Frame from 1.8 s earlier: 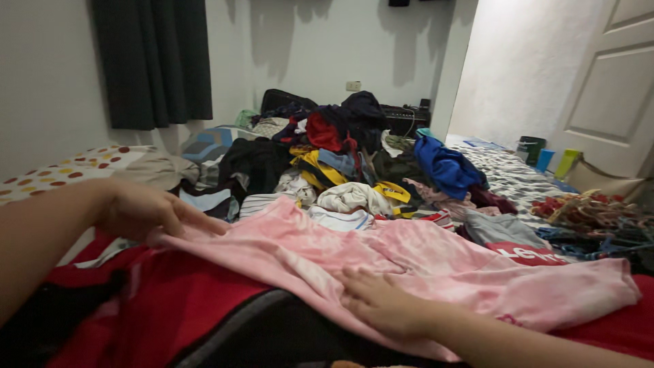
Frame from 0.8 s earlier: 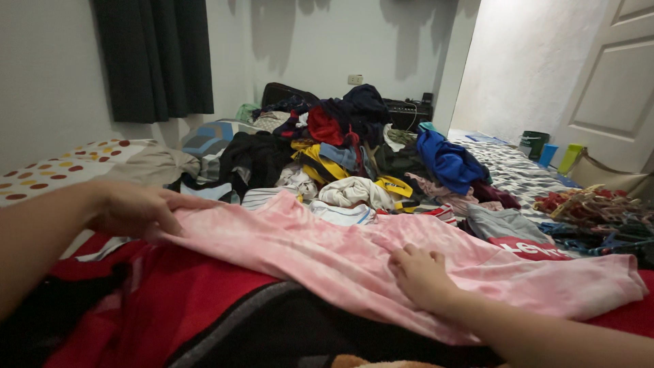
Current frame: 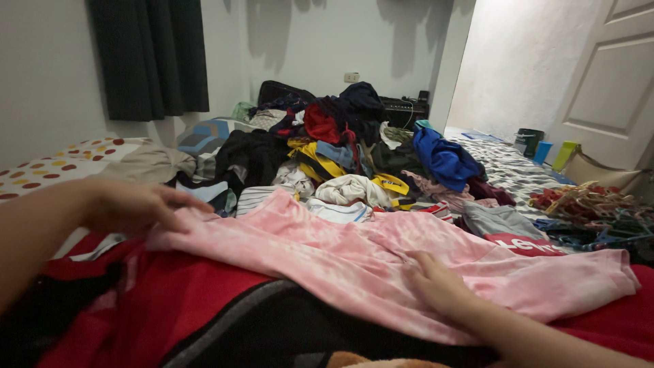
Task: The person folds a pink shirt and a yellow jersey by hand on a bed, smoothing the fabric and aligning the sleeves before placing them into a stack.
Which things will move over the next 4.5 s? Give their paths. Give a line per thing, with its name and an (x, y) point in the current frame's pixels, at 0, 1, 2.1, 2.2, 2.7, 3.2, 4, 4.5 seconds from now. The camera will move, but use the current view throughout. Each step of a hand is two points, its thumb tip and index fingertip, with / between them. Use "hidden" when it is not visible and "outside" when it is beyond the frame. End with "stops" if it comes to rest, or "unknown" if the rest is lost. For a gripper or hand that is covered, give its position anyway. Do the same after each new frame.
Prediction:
pink tie-dye shirt: (383, 266) (387, 264) (408, 266) (411, 262) (402, 261) (405, 264) (400, 262) (398, 264)
left hand: (190, 228)/(212, 215) (384, 264)/(376, 247) (350, 236)/(345, 234) (351, 237)/(349, 232) (328, 223)/(320, 221) (334, 214)/(327, 228) (260, 225)/(239, 224) (264, 221)/(247, 223)
right hand: (406, 270)/(409, 255) (569, 254)/(582, 254) (601, 218)/(582, 228) (619, 200)/(596, 212) (598, 238)/(594, 250) (590, 228)/(583, 233) (602, 233)/(592, 241) (538, 244)/(535, 258)

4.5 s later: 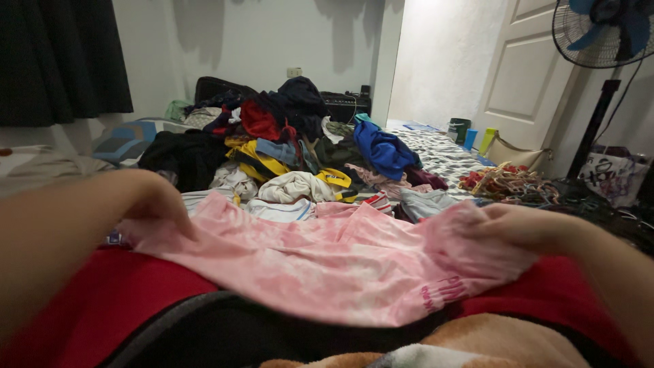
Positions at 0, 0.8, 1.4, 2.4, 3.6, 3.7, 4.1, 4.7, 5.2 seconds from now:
pink tie-dye shirt: (332, 261) (322, 191) (321, 244) (324, 243) (341, 223) (329, 191) (326, 223) (308, 177) (290, 175)
left hand: (187, 233)/(169, 236) (176, 165)/(166, 172) (177, 204)/(171, 218) (226, 217)/(228, 233) (249, 183)/(258, 194) (223, 138)/(230, 151) (232, 153)/(231, 167) (208, 110)/(210, 119) (162, 125)/(167, 134)
right hand: (455, 227)/(455, 239) (491, 162)/(467, 178) (480, 204)/(472, 212) (436, 218)/(425, 230) (454, 83)/(430, 98) (465, 76)/(446, 91) (407, 136)/(401, 136) (409, 103)/(397, 113) (417, 139)/(401, 146)

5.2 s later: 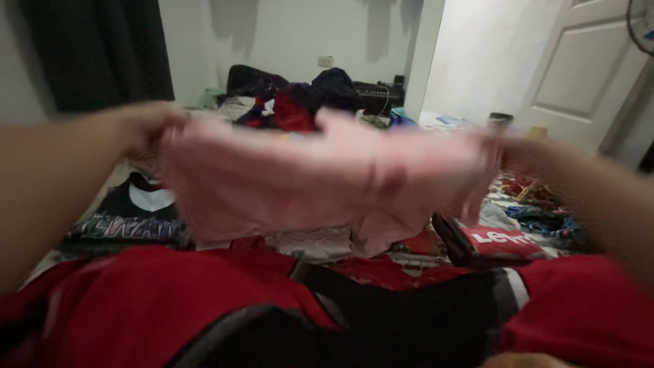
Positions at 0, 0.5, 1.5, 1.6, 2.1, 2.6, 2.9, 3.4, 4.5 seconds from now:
pink tie-dye shirt: (327, 179) (314, 252) (329, 272) (329, 274) (328, 282) (334, 281) (330, 282) (330, 281) (320, 282)
left hand: (196, 121)/(201, 130) (127, 196)/(109, 197) (110, 203)/(103, 205) (112, 214)/(113, 206) (332, 279)/(313, 277) (329, 261)/(319, 273) (314, 281)/(317, 256) (320, 271)/(316, 253) (205, 247)/(200, 219)
right hand: (476, 145)/(454, 150) (494, 278)/(468, 263) (476, 281)/(449, 253) (466, 282)/(445, 250) (453, 284)/(431, 258) (523, 343)/(463, 282) (522, 301)/(454, 259) (424, 240)/(426, 230) (358, 308)/(359, 264)

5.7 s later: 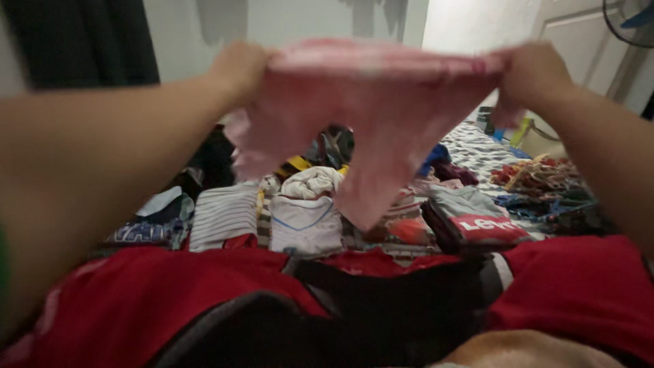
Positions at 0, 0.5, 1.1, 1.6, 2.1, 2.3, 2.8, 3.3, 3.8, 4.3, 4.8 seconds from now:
pink tie-dye shirt: (373, 107) (392, 242) (421, 251) (388, 241) (366, 268) (369, 264) (367, 259) (361, 269) (357, 274) (359, 272) (356, 261)
left hand: (260, 87)/(267, 72) (271, 277)/(281, 262) (279, 265)/(293, 241) (177, 193)/(183, 186) (109, 269)/(127, 240) (113, 255)/(125, 239) (65, 261)/(101, 246) (205, 244)/(185, 240) (180, 219)/(175, 221) (170, 189)/(160, 203) (173, 218)/(147, 221)
right hand: (502, 91)/(492, 73) (591, 256)/(532, 241) (328, 296)/(305, 245) (337, 293)/(316, 285) (320, 279)/(309, 265) (324, 286)/(318, 271) (285, 276)/(284, 263) (300, 254)/(290, 254) (308, 252)/(315, 248) (321, 249)/(326, 249) (322, 292)/(309, 258)

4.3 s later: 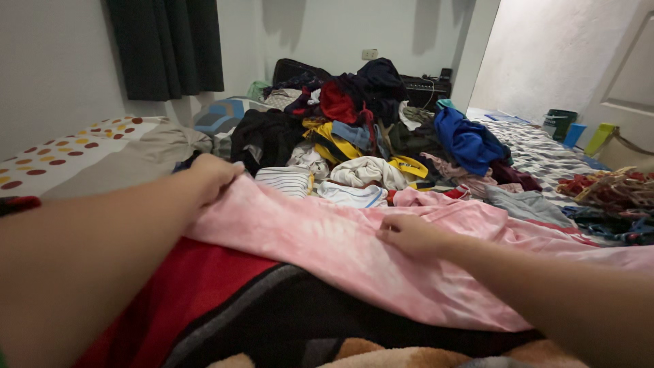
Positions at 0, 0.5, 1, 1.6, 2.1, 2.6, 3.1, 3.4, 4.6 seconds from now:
pink tie-dye shirt: (414, 264) (414, 251) (409, 247) (412, 267) (404, 266) (402, 261) (401, 258) (401, 261) (409, 273)
left hand: (245, 166)/(235, 177) (247, 191)/(224, 191) (248, 190)/(218, 193) (323, 202)/(311, 203) (314, 179)/(319, 183) (293, 165)/(290, 148) (293, 172)/(285, 141) (291, 152)/(294, 148) (400, 202)/(394, 203)
right hand: (378, 236)/(382, 237) (382, 275)/(369, 242) (390, 282)/(376, 249) (394, 217)/(382, 208) (397, 200)/(396, 197) (404, 184)/(402, 188) (408, 183)/(405, 186) (408, 181)/(407, 185) (506, 234)/(501, 225)

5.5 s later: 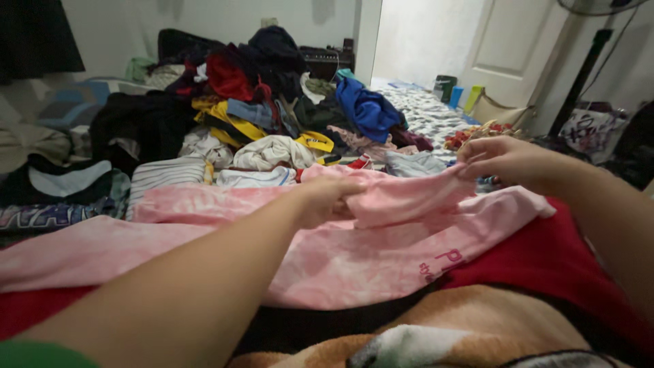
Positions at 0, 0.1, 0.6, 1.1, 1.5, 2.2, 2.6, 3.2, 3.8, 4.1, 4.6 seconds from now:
pink tie-dye shirt: (322, 245) (316, 247) (291, 225) (304, 230) (303, 231) (319, 258) (304, 255) (331, 258) (338, 259) (324, 257) (300, 255)
left hand: (364, 186)/(369, 184) (363, 192)/(368, 195) (370, 229)/(363, 201) (376, 255)/(374, 244) (426, 287)/(419, 231) (370, 218)/(372, 206) (351, 232)/(329, 211) (355, 199)/(342, 182) (341, 206)/(333, 185) (278, 203)/(275, 184) (217, 199)/(213, 184)
right hand: (463, 177)/(461, 173) (470, 181)/(461, 177) (465, 197)/(437, 186) (478, 198)/(470, 183) (512, 194)/(509, 180) (442, 185)/(450, 188) (440, 185)/(449, 186) (403, 176)/(411, 179) (407, 162)/(410, 161) (413, 163)/(417, 160) (320, 192)/(312, 182)

